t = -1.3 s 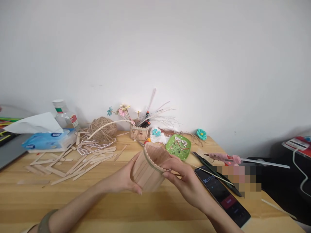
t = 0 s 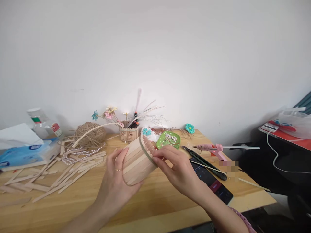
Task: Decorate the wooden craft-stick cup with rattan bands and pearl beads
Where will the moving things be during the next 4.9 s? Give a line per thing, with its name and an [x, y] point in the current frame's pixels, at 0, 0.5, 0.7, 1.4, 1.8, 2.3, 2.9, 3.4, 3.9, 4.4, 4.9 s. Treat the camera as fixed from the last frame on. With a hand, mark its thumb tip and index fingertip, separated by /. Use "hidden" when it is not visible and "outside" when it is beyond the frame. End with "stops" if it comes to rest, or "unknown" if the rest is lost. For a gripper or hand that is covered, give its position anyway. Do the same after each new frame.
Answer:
wooden craft-stick cup: [139, 161] [141, 161] [141, 160] [143, 160] [142, 159] [142, 160] [143, 160] [142, 159] [139, 156] [141, 152] [137, 161]
olive-green rattan band: [146, 152] [148, 154] [148, 154] [149, 152] [150, 150] [149, 153] [150, 153] [150, 153] [151, 151] [157, 149] [154, 162]
left hand: [136, 175]/[127, 147] [138, 175]/[130, 147] [137, 174]/[129, 147] [139, 173]/[131, 147] [138, 171]/[131, 147] [139, 175]/[129, 145] [139, 175]/[131, 146] [140, 174]/[130, 145] [136, 168]/[134, 153] [135, 174]/[123, 154] [128, 159]/[132, 150]
right hand: [155, 157]/[153, 160] [168, 148]/[167, 155] [170, 145]/[173, 158] [159, 155]/[157, 160] [161, 154]/[157, 159] [172, 145]/[172, 154] [160, 156]/[158, 161] [167, 149]/[163, 154] [168, 144]/[162, 147] [157, 156]/[158, 162] [159, 166]/[153, 158]

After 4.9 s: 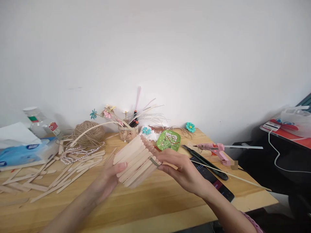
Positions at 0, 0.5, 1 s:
wooden craft-stick cup: [137, 161] [146, 164] [150, 174]
olive-green rattan band: [154, 162] [156, 178] [164, 215]
left hand: [127, 160]/[131, 150] [141, 184]/[128, 158] [140, 187]/[147, 175]
right hand: [159, 167]/[153, 159] [152, 172]/[160, 136] [167, 180]/[163, 156]

